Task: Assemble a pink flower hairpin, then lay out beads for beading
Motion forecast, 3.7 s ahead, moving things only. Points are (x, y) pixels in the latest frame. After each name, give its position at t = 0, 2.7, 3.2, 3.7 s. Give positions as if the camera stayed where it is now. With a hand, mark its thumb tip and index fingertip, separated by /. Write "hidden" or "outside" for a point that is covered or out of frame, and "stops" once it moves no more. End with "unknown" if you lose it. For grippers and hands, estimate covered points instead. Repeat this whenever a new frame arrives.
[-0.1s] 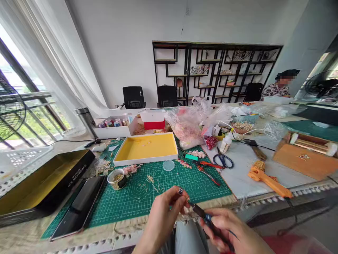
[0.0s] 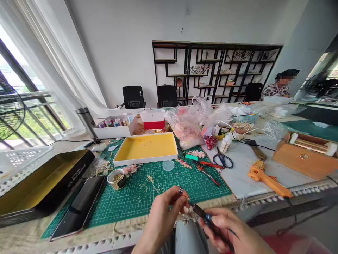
left hand: (186, 193)/(188, 204) (180, 206)/(187, 197) (178, 206)/(185, 203) (171, 196)/(177, 195)

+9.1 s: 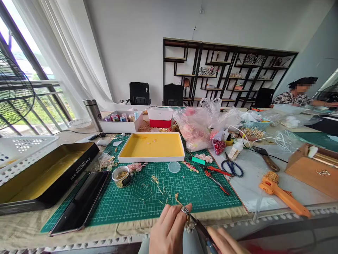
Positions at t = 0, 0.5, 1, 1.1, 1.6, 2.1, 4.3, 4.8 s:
blue-handled pliers: hidden hidden (216, 221) (215, 211) (217, 206) (207, 217) hidden hidden
gold beaded tassel ornament: (189, 224) (190, 226) (193, 207) (194, 200) (196, 196) stops
gold chain tassel with pearls: (178, 199) (178, 199) (178, 199) (178, 199) (180, 202) (184, 202) (181, 213) (181, 208)
left hand: (184, 219)/(191, 207) (186, 221)/(195, 210) (167, 202)/(172, 198) (161, 200)/(166, 203) (175, 193)/(176, 195) (178, 194)/(181, 197) (187, 202)/(184, 206) (190, 207)/(185, 203)

